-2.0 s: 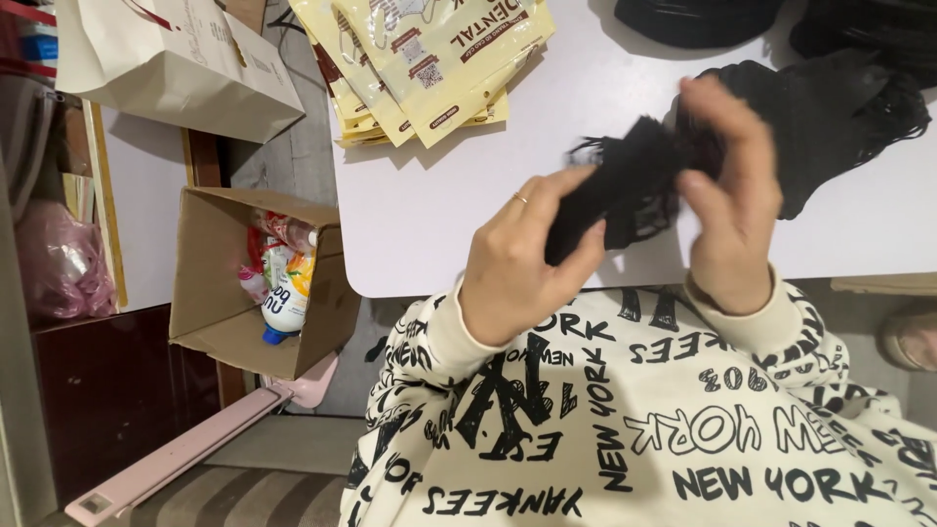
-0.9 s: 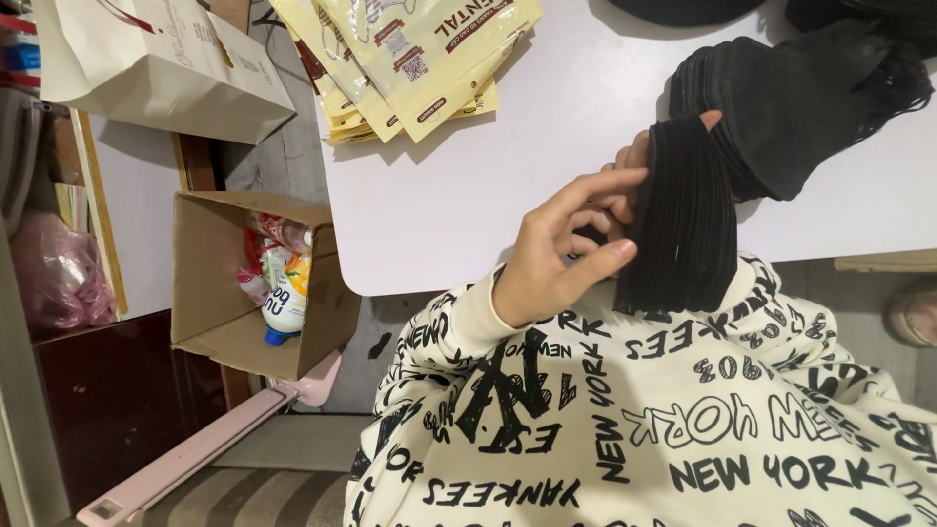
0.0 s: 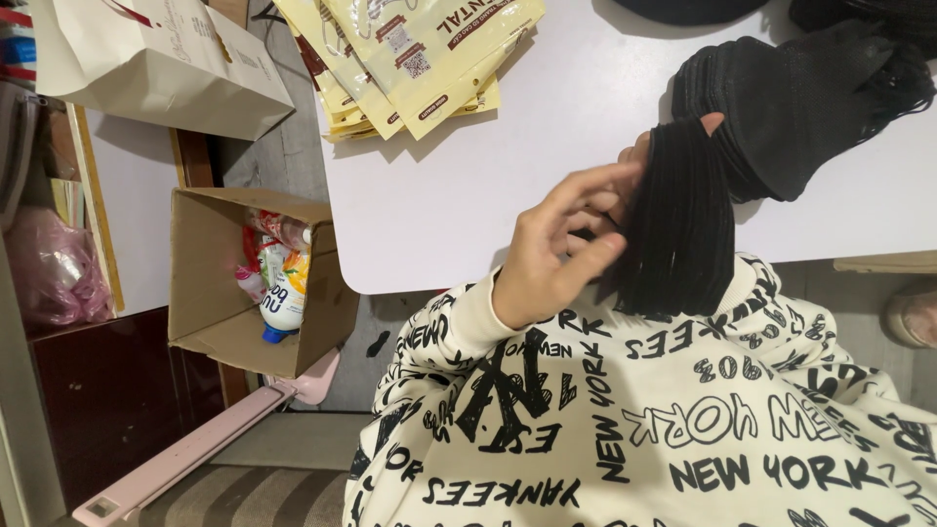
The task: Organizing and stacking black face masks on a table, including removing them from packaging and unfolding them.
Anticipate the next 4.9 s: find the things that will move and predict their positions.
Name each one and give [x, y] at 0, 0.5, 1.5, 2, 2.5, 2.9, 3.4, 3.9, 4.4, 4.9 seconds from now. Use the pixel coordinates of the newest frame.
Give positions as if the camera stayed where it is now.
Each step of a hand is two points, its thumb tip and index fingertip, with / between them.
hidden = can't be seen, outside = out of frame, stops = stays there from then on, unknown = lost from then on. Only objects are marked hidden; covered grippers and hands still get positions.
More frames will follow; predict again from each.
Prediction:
stack of black face masks: [676, 220] [669, 219] [666, 220] [667, 220] [666, 219] [665, 219] [661, 219] [655, 222] stops
left hand: [617, 229]/[626, 160] [625, 235]/[623, 191] [637, 250]/[622, 211] [633, 251]/[620, 210] [639, 254]/[627, 199] [613, 239]/[619, 177] [631, 246]/[626, 200] [632, 250]/[624, 200] [625, 252]/[625, 199] [626, 243]/[627, 203]
right hand: [766, 171]/[674, 229] [754, 161]/[669, 221] [745, 163]/[666, 220] [740, 167]/[663, 222] [726, 155]/[656, 212] [743, 164]/[669, 218] [735, 159]/[664, 213] [721, 155]/[655, 208] [734, 158]/[666, 210] [732, 156]/[665, 208]

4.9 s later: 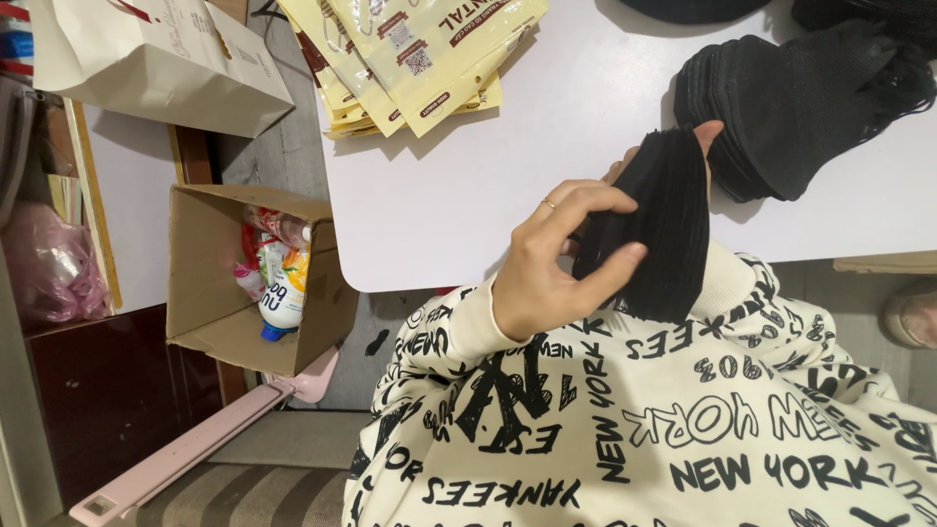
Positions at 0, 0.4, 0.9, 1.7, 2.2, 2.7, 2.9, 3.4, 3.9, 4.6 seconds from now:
stack of black face masks: [654, 225] [653, 225] [653, 226] [648, 226] [646, 227] [644, 229] [641, 231] stops
left hand: [629, 242]/[631, 201] [649, 255]/[636, 201] [647, 261]/[637, 204] [612, 235]/[640, 196] [617, 244]/[640, 198] [616, 238]/[648, 196] [649, 270]/[645, 206] [651, 280]/[647, 198] [640, 264]/[647, 203] [630, 254]/[643, 202]
right hand: [737, 155]/[668, 207] [728, 153]/[662, 203] [724, 156]/[659, 204] [739, 156]/[673, 202] [735, 156]/[671, 201] [727, 153]/[666, 198] [723, 150]/[663, 196] [718, 150]/[661, 194] [716, 150]/[660, 194] [717, 158]/[663, 198]

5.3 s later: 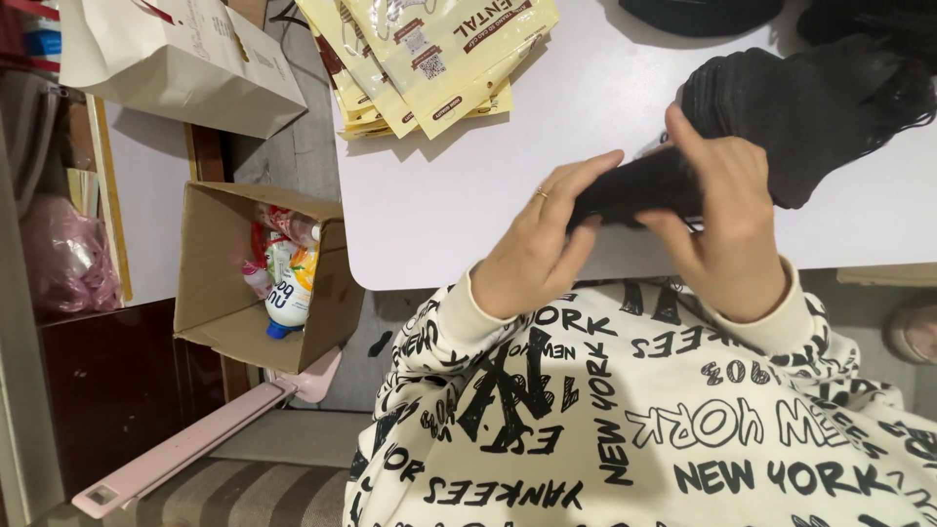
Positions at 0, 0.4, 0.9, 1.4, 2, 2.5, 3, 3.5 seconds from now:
stack of black face masks: [644, 187] [622, 159] [645, 231] [682, 227] [775, 269] [759, 218] [725, 212] [723, 213]
yellow dental mask packet: [448, 47] [448, 47] [448, 47] [448, 47] [440, 21] [439, 22] [437, 16] [438, 24]
left hand: [588, 216]/[608, 159] [593, 197]/[597, 134] [603, 235]/[637, 204] [522, 176]/[537, 127] [475, 92]/[455, 54] [477, 93]/[457, 52] [458, 77]/[457, 71] [420, 100]/[421, 79]
right hand: [641, 199]/[676, 124] [619, 189]/[674, 106] [608, 253]/[610, 195] [669, 244]/[711, 205] [800, 252]/[817, 199] [750, 235]/[778, 176] [716, 229]/[726, 184] [717, 227]/[729, 176]

